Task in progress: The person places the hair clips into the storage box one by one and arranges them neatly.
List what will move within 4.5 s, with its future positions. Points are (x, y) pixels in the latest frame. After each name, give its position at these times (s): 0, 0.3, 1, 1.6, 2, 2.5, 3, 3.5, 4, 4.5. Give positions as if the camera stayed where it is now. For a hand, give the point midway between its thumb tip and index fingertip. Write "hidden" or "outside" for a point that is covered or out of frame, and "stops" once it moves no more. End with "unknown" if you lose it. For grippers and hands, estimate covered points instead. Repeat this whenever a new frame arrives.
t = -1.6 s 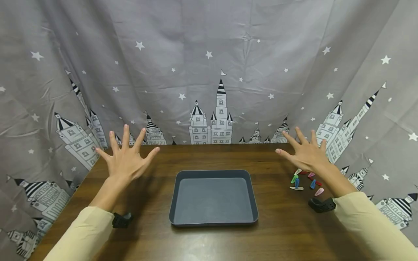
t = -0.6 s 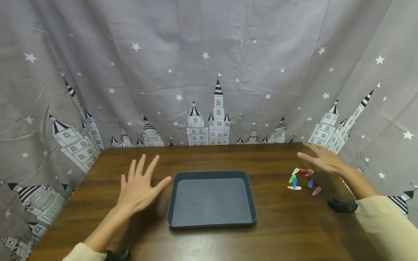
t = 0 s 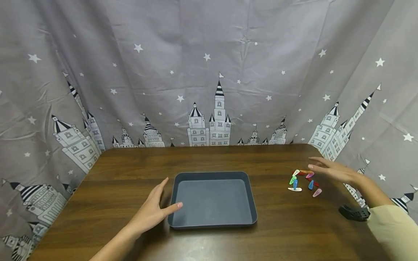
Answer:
light pink hair clip: (317, 193) (317, 193) (317, 193) (317, 193) (316, 191) (312, 183) (297, 178) (275, 176) (258, 177) (240, 181)
left hand: (167, 189) (168, 197) (171, 209) stops
right hand: (301, 162) (305, 170) (311, 189) (310, 191) (311, 192) (306, 181) (289, 174) (267, 172) (251, 172) (234, 175)

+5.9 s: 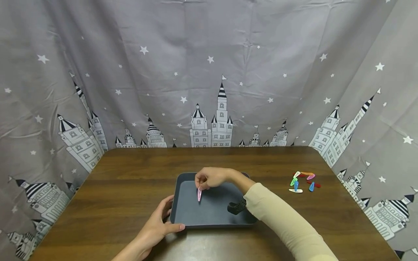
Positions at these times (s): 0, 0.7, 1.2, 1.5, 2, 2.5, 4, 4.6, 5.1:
light pink hair clip: (199, 195) (187, 199) (183, 198) stops
right hand: (192, 189) (180, 193) (176, 192) (175, 193) (174, 194) (178, 192) (216, 177) (237, 176) (258, 176)

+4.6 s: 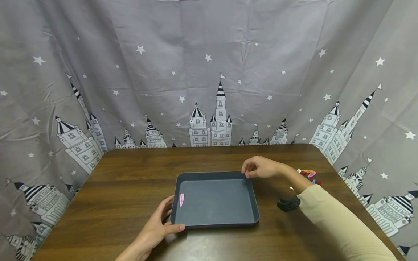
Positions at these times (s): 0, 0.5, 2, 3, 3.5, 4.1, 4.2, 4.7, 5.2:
white hair clip: (292, 188) (292, 188) (296, 189) (294, 182) (286, 179) (268, 179) (264, 179) (248, 181) (231, 185)
right hand: (237, 175) (258, 175) (292, 189) (291, 182) (279, 175) (260, 173) (255, 174) (239, 176) (223, 180)

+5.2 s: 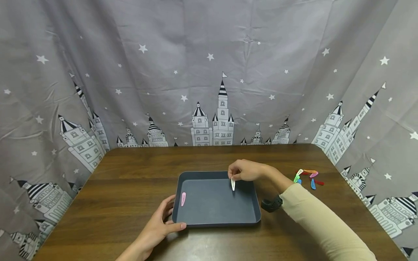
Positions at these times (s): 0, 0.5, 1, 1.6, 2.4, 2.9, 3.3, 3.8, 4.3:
white hair clip: (233, 184) (214, 188) (203, 195) (193, 198) (189, 200) stops
right hand: (224, 179) (205, 183) (194, 190) (185, 193) (181, 194) (180, 194) (185, 191) (198, 185) (214, 180)

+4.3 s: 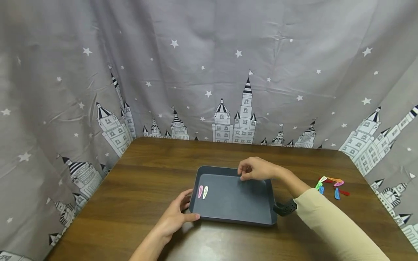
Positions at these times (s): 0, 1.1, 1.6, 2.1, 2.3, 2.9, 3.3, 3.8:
red hair clip: (344, 193) (344, 193) (344, 193) (344, 193) (344, 193) (344, 192) (343, 191) (338, 182)
right hand: (233, 177) (288, 170) (307, 170) (329, 179) (335, 184) (337, 193) (337, 193) (334, 186)

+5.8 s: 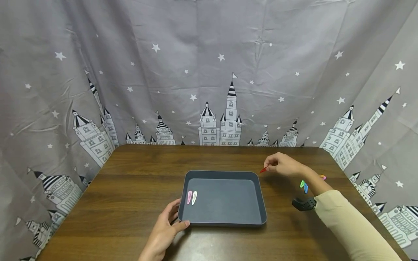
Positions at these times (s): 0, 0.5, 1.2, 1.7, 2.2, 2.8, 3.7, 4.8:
red hair clip: (263, 170) (253, 169) (245, 170) (236, 174) (226, 179) (210, 192) (199, 199) (199, 198)
right hand: (259, 169) (248, 169) (238, 169) (231, 172) (220, 178) (205, 189) (192, 195) (198, 189)

